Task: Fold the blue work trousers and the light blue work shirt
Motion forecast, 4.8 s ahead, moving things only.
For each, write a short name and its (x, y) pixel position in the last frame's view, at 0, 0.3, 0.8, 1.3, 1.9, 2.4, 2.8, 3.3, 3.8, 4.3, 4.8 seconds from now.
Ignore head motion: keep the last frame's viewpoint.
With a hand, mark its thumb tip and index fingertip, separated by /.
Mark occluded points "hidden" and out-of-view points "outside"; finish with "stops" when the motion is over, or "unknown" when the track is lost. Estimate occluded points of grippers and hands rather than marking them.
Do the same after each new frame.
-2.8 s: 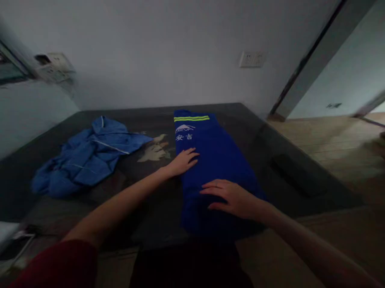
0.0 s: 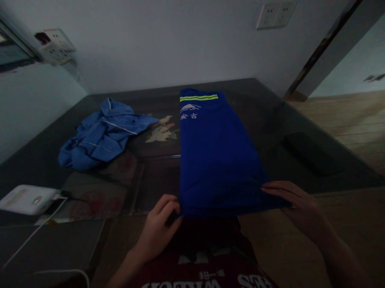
dark blue work trousers: (218, 148) (220, 150) (219, 150) (221, 154) (225, 155) (220, 155) (221, 156) (221, 154) (219, 155) stops
left hand: (175, 211)/(177, 215) (181, 216)/(184, 217) (184, 215)/(182, 225) (192, 209)/(194, 221) (174, 150)/(179, 149) (198, 130)/(196, 120) (202, 146)/(208, 136) (206, 164)/(215, 155) (210, 187)/(223, 177) (207, 210)/(226, 197) (183, 216)/(208, 203)
right hand: (280, 199)/(261, 191) (289, 201)/(275, 195) (282, 200)/(268, 191) (290, 202)/(272, 191) (308, 171)/(292, 158) (225, 125)/(230, 117) (225, 132)/(227, 123) (231, 151)/(227, 140) (244, 176)/(236, 161) (250, 174)/(241, 166) (311, 199)/(305, 173)

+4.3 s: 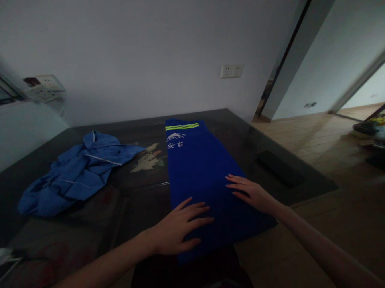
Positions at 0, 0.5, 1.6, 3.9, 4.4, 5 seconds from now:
dark blue work trousers: (203, 180) (203, 179) (205, 179) (240, 167) (206, 176) (204, 185)
left hand: (196, 239)/(214, 220) (172, 252)/(196, 230) (184, 234)/(202, 219) (81, 74)/(141, 90) (161, 128)/(165, 129) unknown
right hand: (233, 193)/(225, 186) (285, 209)/(275, 186) (260, 207)/(248, 192) unknown

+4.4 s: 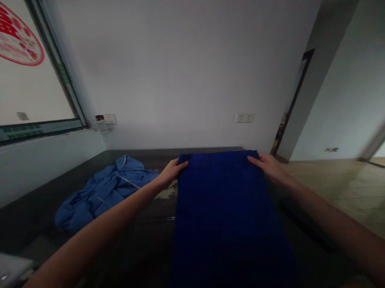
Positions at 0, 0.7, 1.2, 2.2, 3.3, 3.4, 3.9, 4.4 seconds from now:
dark blue work trousers: (227, 216) (221, 228) (215, 214) (213, 211) (211, 213) (210, 213) (213, 212) (209, 215)
right hand: (246, 157)/(244, 161) (229, 182)/(228, 179) (223, 167)/(223, 166) (226, 175)/(227, 176) (189, 179)/(189, 174) stops

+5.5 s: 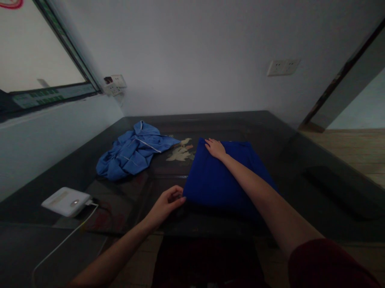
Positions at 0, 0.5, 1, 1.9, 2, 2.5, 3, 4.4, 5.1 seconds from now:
left hand: (188, 198)/(184, 199) (188, 197)/(185, 200) (187, 190)/(188, 191) (187, 200)/(185, 193) (186, 199)/(185, 189) (217, 206)/(229, 198) (221, 211)/(235, 199) unknown
right hand: (205, 145)/(205, 140) (205, 145)/(205, 141) (205, 145)/(205, 141) (205, 145)/(205, 141) (206, 145)/(205, 141) (197, 146)/(196, 142) (200, 146)/(199, 141) unknown

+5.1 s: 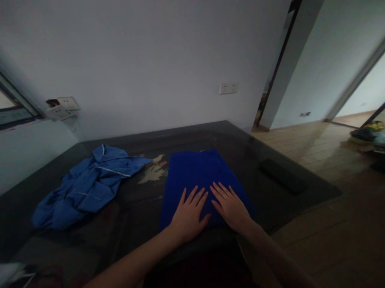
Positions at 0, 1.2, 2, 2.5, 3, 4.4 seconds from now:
dark blue work trousers: (200, 182) (201, 189) (202, 190) (200, 191) (202, 190) (208, 186)
left hand: (210, 216)/(210, 194) (189, 171)/(186, 163) (181, 161)/(177, 154) (183, 162)/(180, 156) (167, 162)/(166, 157) (175, 179)/(179, 171)
right hand: (212, 202)/(209, 188) (206, 165)/(213, 158) (204, 159)/(209, 151) (205, 159)/(209, 149) (232, 160)/(230, 153) (237, 179)/(231, 170)

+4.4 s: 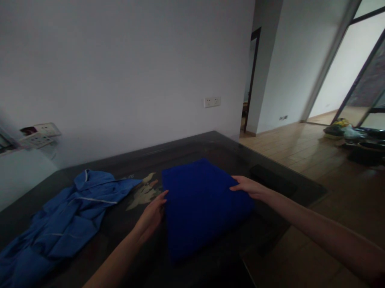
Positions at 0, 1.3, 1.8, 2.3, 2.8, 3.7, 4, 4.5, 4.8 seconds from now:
dark blue work trousers: (202, 202) (226, 157) (224, 154) stops
left hand: (166, 200)/(170, 190) (209, 156)/(206, 152) (234, 168)/(233, 160) (235, 172)/(234, 162) (235, 167)/(235, 159) (233, 169)/(233, 161) (223, 167)/(223, 159) (126, 199)/(134, 194) (126, 202)/(132, 198)
right hand: (229, 191)/(222, 181) (244, 152)/(244, 147) (235, 152)/(234, 147) (234, 155)/(234, 150) (236, 153)/(235, 149) (235, 151)/(235, 148) (217, 152)/(215, 148) (189, 188)/(185, 186) (190, 189)/(186, 189)

